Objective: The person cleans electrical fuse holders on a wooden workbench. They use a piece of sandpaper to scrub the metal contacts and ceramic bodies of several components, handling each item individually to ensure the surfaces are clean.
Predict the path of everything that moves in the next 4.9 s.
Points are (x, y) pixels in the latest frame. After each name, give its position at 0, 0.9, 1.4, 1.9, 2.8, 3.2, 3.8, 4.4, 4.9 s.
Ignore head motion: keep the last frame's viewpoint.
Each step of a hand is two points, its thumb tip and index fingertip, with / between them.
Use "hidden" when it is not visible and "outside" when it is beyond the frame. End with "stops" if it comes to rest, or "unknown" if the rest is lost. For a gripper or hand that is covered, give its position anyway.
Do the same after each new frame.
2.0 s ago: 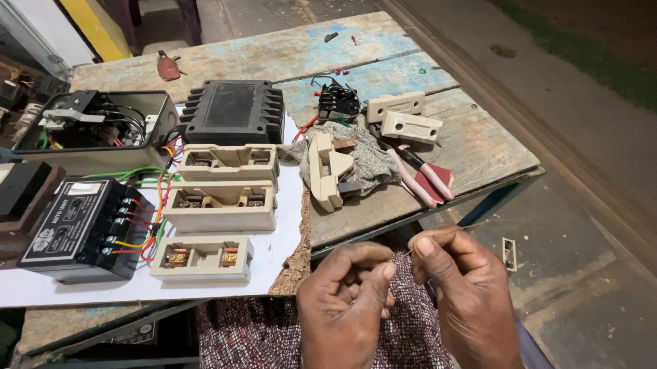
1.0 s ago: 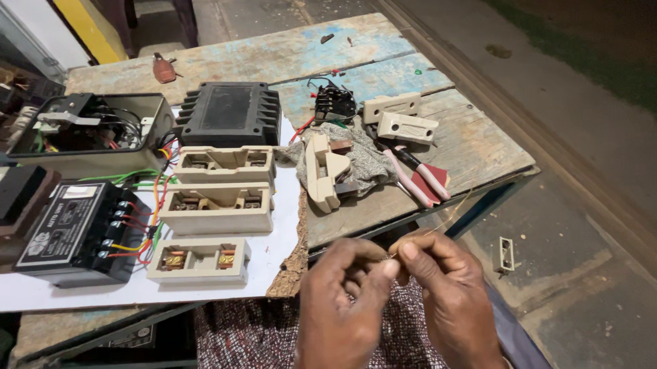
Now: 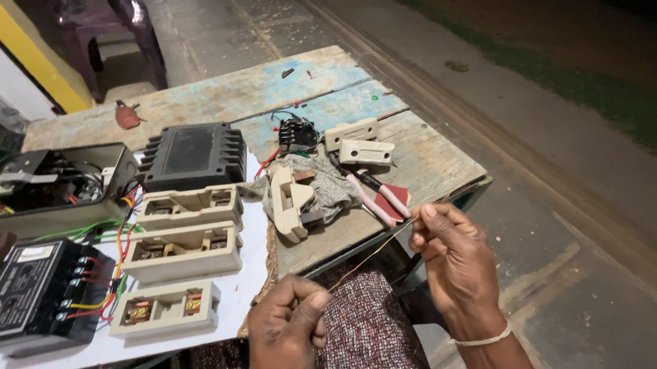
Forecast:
thin copper wire: (378, 249) (380, 243) (407, 227) (394, 234) (304, 91) (295, 98) (290, 100) hidden hidden
left hand: (324, 293)/(323, 304) (304, 297)/(300, 302) unknown
right hand: (433, 206)/(421, 214) (474, 182)/(461, 185) (504, 175)/(491, 178) (506, 168)/(495, 172) (344, 112)/(343, 124) (317, 115)/(322, 126) (316, 116)/(324, 126) (326, 128)/(331, 133) (341, 118)/(352, 115)

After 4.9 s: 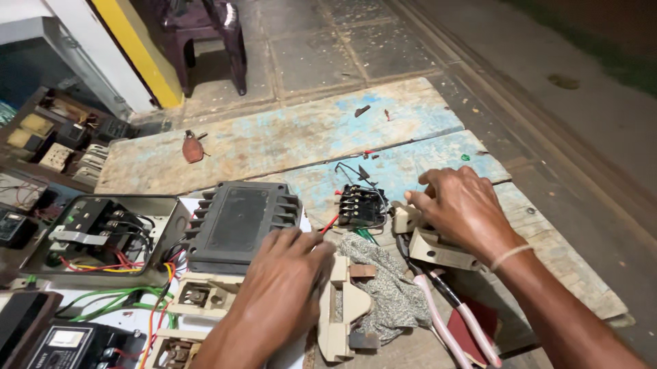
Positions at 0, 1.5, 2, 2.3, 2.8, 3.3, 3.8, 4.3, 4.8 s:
cream ceramic fuse carrier with metal blades: (342, 306) (342, 306) (342, 306) (339, 317) (353, 332) (376, 343) (364, 348) (366, 346) (367, 341)
red sandpaper piece: (473, 327) (473, 327) (461, 327) (466, 324) (476, 322) (515, 304) (514, 304) (426, 352) outside
left hand: (310, 283)/(328, 249) outside/(354, 266) (344, 368)/(357, 262) outside/(332, 251) outside/(327, 265) (364, 361)/(350, 288) outside/(349, 286) outside/(357, 283) outside/(357, 281)
right hand: (406, 195)/(420, 187) (481, 321)/(482, 291) (474, 322)/(492, 329) (484, 316)/(494, 322) (499, 304)/(496, 307) (545, 306)/(539, 288) (508, 304)/(511, 287) (420, 343)/(425, 315) (434, 363)/(441, 337)

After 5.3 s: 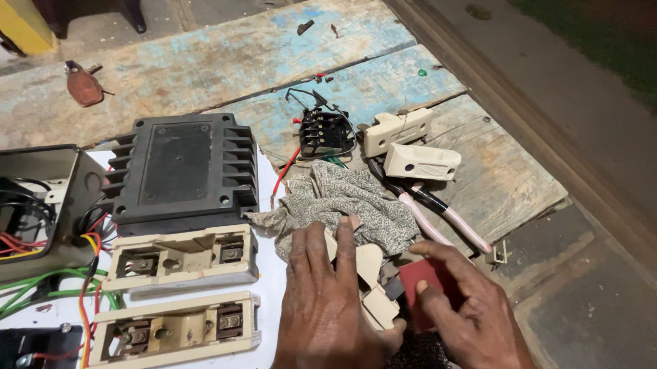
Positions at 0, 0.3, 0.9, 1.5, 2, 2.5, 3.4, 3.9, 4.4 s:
cream ceramic fuse carrier with metal blades: (368, 275) (371, 275) (370, 275) (367, 275) (370, 274) (362, 274) (336, 253) stops
red sandpaper piece: (423, 293) (417, 297) (416, 282) (409, 284) (410, 275) (451, 273) (430, 295) (411, 299) (419, 312)
left hand: (398, 327)/(339, 214) (393, 314)/(344, 216) (390, 326)/(347, 218) (390, 334)/(346, 214) (386, 326)/(348, 214) (386, 325)/(343, 215) (412, 297)/(389, 265) (385, 287)/(393, 273) (386, 305)/(390, 297)
right hand: (420, 286)/(414, 247) (403, 291)/(408, 264) (397, 283)/(415, 257) (395, 282)/(410, 264) (397, 279)/(411, 261) (432, 260)/(438, 247) (432, 273)/(417, 269) (431, 288)/(418, 277) (441, 289)/(423, 288)

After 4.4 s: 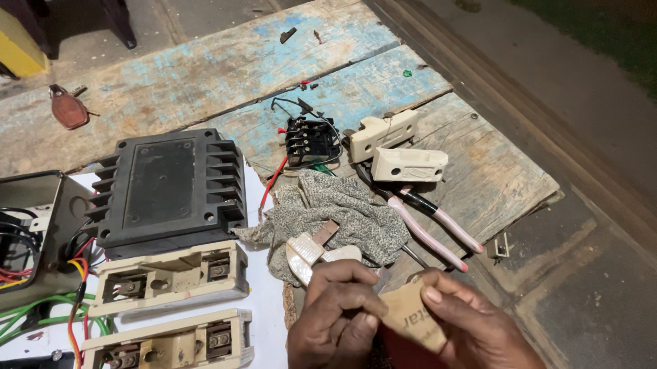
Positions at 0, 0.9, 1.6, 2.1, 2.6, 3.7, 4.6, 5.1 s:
red sandpaper piece: (411, 320) (405, 350) outside outside outside outside outside outside
left hand: (375, 316)/(380, 307) (420, 362)/(398, 273) outside outside outside outside outside outside
right hand: (433, 294)/(415, 294) (445, 339)/(417, 292) outside/(450, 331) outside outside outside outside outside

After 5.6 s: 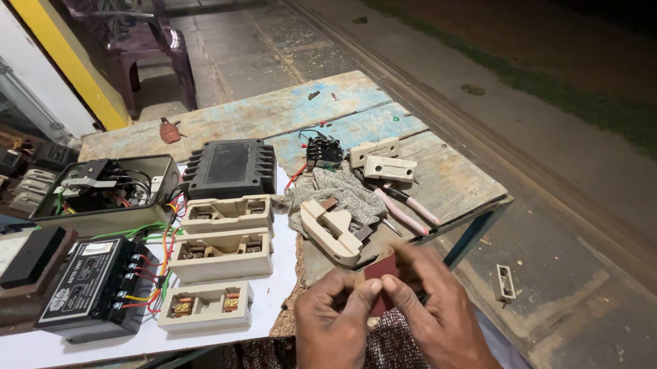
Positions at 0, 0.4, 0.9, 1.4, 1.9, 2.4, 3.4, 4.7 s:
red sandpaper piece: (381, 284) (384, 292) (409, 285) (395, 315) (386, 321) (385, 328) (384, 318) (380, 302)
left hand: (374, 281)/(377, 293) (377, 280)/(378, 296) (348, 274)/(370, 259) (368, 295)/(365, 280) (382, 303)/(381, 296) (385, 299)/(386, 302) (370, 286)/(373, 295) (363, 281)/(365, 288)
right hand: (389, 278)/(390, 249) (391, 303)/(381, 269) (423, 290)/(408, 271) (458, 330)/(413, 304) (402, 298)/(396, 295) (395, 296)/(391, 297) (393, 289)/(387, 292) (394, 286)/(395, 285)

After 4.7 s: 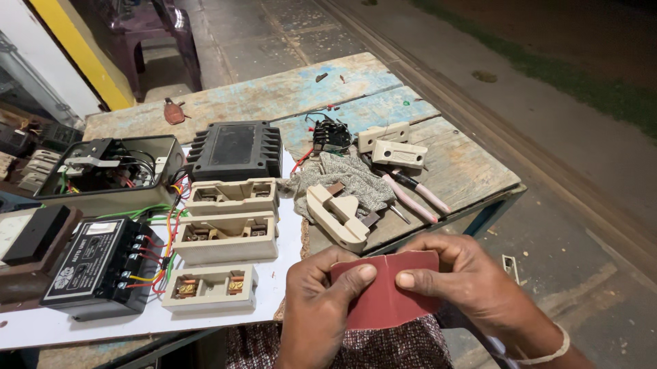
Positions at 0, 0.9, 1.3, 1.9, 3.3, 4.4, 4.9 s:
red sandpaper piece: (387, 290) (387, 288) (384, 288) (431, 249) outside outside outside
red sandpaper half piece: hidden hidden hidden (329, 266) outside outside hidden
left hand: (370, 269)/(372, 276) (364, 262)/(369, 271) (363, 264)/(368, 269) (326, 241)/(333, 251) outside outside outside
right hand: (402, 275)/(403, 274) (400, 270)/(399, 274) (399, 271)/(396, 272) (434, 233)/(425, 231) outside outside outside

